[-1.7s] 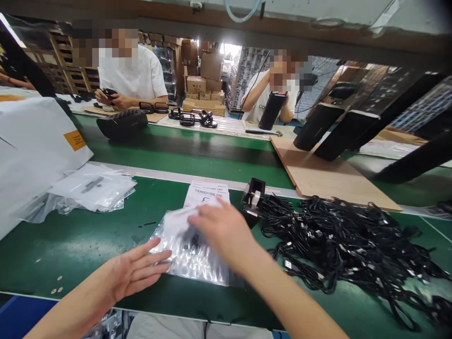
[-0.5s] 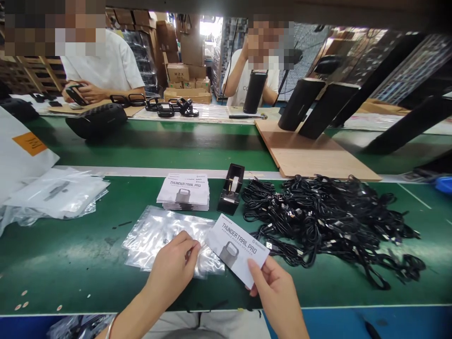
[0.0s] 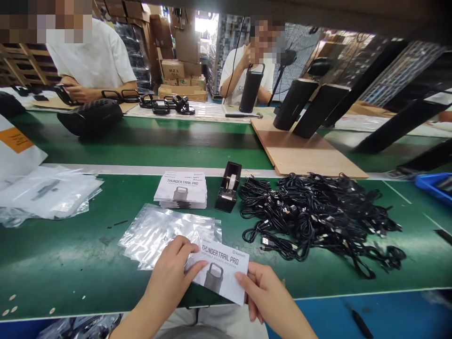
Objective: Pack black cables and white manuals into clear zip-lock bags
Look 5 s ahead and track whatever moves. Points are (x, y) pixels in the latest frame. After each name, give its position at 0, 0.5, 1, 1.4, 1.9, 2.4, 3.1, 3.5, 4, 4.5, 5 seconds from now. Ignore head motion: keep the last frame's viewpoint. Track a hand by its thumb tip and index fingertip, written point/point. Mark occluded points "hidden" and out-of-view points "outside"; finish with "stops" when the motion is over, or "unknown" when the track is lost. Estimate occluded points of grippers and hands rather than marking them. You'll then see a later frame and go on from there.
white manual: (218, 270) (203, 242) (222, 246) (234, 236) (237, 232) (237, 232) (236, 232) (240, 242) (226, 275) (201, 262) (177, 243)
left hand: (200, 257)/(198, 253) (185, 242)/(186, 240) (183, 241)/(190, 239) (187, 250)/(193, 241) (190, 258)/(194, 240) (183, 249)/(187, 235) (201, 254)/(197, 254) (199, 252)/(197, 260) (195, 255)/(195, 259) (196, 261)/(196, 267) (201, 266)/(202, 272)
right hand: (233, 271)/(229, 279) (220, 244)/(226, 253) (242, 249)/(247, 260) (255, 240)/(259, 252) (261, 238)/(263, 235) (201, 243)/(203, 252) (254, 235)/(262, 249) (258, 246)/(260, 252) (243, 283)/(249, 300) (213, 250)/(202, 259) (199, 260)/(196, 262)

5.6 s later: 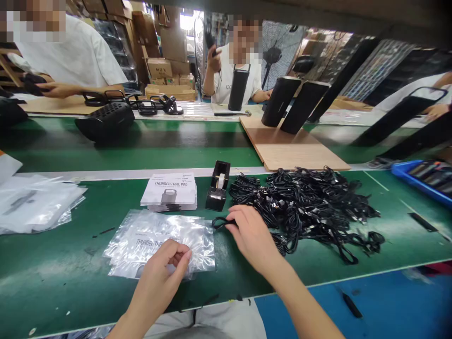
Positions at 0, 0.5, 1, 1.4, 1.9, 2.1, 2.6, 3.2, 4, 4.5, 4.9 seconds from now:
white manual: (152, 252) (145, 257) (137, 265) (130, 281) (173, 253) (178, 253) (189, 251) (181, 239) (169, 240) hidden hidden
clear zip-lock bag: (152, 252) (147, 257) (139, 262) (134, 273) (174, 249) (177, 249) (189, 252) (181, 243) (169, 249) hidden hidden
coiled black cable: (227, 223) (184, 244) (146, 265) (61, 312) (145, 264) (157, 265) (173, 266) (165, 259) (160, 265) hidden hidden
left hand: (189, 252)/(189, 260) (176, 247)/(176, 248) (138, 226)/(141, 229) (120, 257)/(158, 203) (163, 230)/(157, 237) (163, 230)/(166, 233) (181, 231)/(184, 239) (170, 229)/(169, 227) (157, 234)/(147, 222) unknown
right hand: (229, 225)/(227, 222) (198, 253)/(185, 248) (137, 265)/(145, 257) (116, 270)/(128, 264) (189, 232)/(190, 224) (196, 220)/(187, 224) (213, 218)/(204, 222) (207, 198)/(208, 206) (177, 238)/(192, 240) (165, 212)/(162, 190) (172, 205)/(171, 198)

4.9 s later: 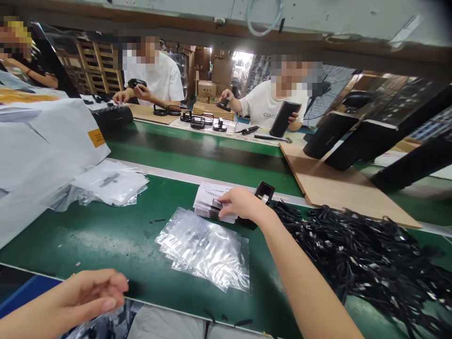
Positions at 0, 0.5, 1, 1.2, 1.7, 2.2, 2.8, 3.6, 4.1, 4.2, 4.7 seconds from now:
white manual: (215, 201) (224, 259) (275, 274) (268, 270) (251, 296) (211, 246) (206, 242) (199, 240) (193, 249) (188, 258) (185, 259)
clear zip-lock bag: hidden (204, 235) (205, 246) (204, 246) (202, 249) (208, 247) (202, 243) (196, 243) (191, 251) (187, 260) (183, 261)
coiled black cable: hidden hidden hidden hidden hidden hidden (306, 268) (254, 262) (230, 258) (218, 247) (205, 258)
right hand: (221, 213)/(220, 206) (242, 262)/(241, 243) (293, 279)/(284, 273) (285, 274)/(277, 271) (265, 302)/(259, 311) (231, 267)/(224, 269) (317, 273)/(315, 275) (267, 269)/(266, 269) (240, 265)/(235, 262) (231, 260)/(225, 257) (222, 242)/(212, 251)

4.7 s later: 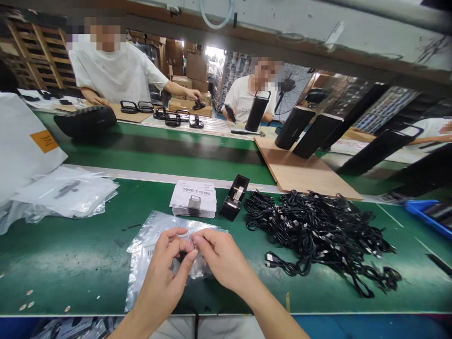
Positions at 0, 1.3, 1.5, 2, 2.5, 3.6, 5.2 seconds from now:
white manual: (159, 262) (168, 250) (192, 256) (202, 250) (209, 256) (200, 251) hidden
clear zip-lock bag: (157, 264) (170, 250) (192, 256) (200, 252) (206, 256) (198, 254) hidden
coiled black cable: (182, 256) (147, 254) (174, 256) (187, 255) (193, 258) (186, 260) hidden
left hand: (191, 249)/(193, 254) (153, 212)/(158, 218) (172, 221)/(188, 230) (187, 225)/(190, 226) (196, 225)/(199, 224) (192, 231)/(195, 235) (160, 305)/(166, 276)
right hand: (198, 238)/(188, 248) (196, 248)/(201, 216) (208, 234)/(207, 234) (220, 228)/(215, 232) (232, 233)/(218, 235) (239, 211)/(239, 220) (199, 216)/(194, 197)

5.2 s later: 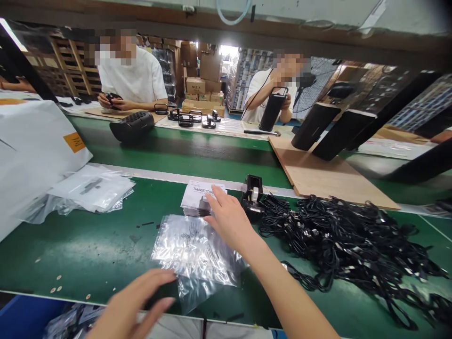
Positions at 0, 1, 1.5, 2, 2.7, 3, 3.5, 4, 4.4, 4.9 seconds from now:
white manual: (202, 196) (204, 198) (201, 198) (190, 231) (254, 257) (258, 261) (254, 268) (230, 274) (197, 251) (193, 249)
clear zip-lock bag: hidden hidden hidden (176, 245) (182, 249) (185, 251) (185, 253) (188, 252) (192, 251) (188, 251)
coiled black cable: (300, 276) (300, 276) (300, 276) (300, 276) (300, 276) (300, 276) (300, 276) (300, 276) (300, 276) (262, 265)
left hand: (169, 307)/(175, 278) (186, 216)/(195, 217) (201, 260)/(207, 264) (175, 230)/(185, 225) (220, 262)/(210, 261) (216, 255)/(216, 266) (214, 257)/(214, 264) (219, 269)/(221, 275) (221, 261)/(220, 271) (222, 260)/(220, 270)
right hand: (208, 219)/(205, 199) (212, 211)/(210, 216) (204, 213)/(203, 201) (201, 241)/(203, 217) (272, 261)/(271, 270) (275, 266)/(272, 273) (268, 276)/(265, 279) (247, 275)/(243, 293) (263, 267)/(256, 254) (259, 257)/(253, 246)

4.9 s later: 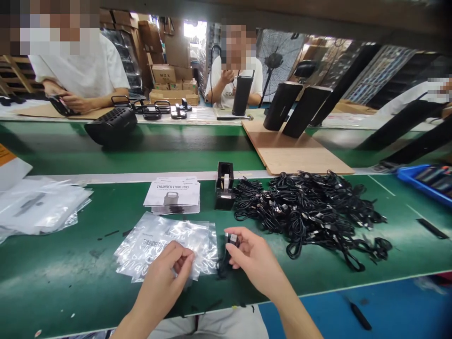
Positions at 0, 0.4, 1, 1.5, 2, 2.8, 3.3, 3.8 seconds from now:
white manual: (157, 252) (156, 253) (151, 259) (141, 234) (167, 263) (181, 249) (179, 251) (180, 243)
clear zip-lock bag: (155, 254) (154, 255) (149, 261) (139, 232) (165, 261) (181, 251) (179, 253) (179, 249)
coiled black cable: (228, 252) (208, 246) (188, 245) (160, 244) (179, 266) (192, 254) (191, 254) (184, 254)
left hand: (193, 255)/(193, 265) (193, 254)/(195, 263) (183, 254)/(185, 260) (113, 239)/(138, 190) (161, 232)/(173, 234) (175, 234)/(175, 246) (173, 233)/(172, 249) (170, 242)/(177, 231)
right hand: (230, 244)/(225, 233) (216, 244)/(221, 246) (190, 255)/(181, 273) (111, 248)/(125, 245) (183, 261)/(184, 209) (229, 191)/(228, 195) (220, 201)/(221, 209) (178, 234)/(182, 250)

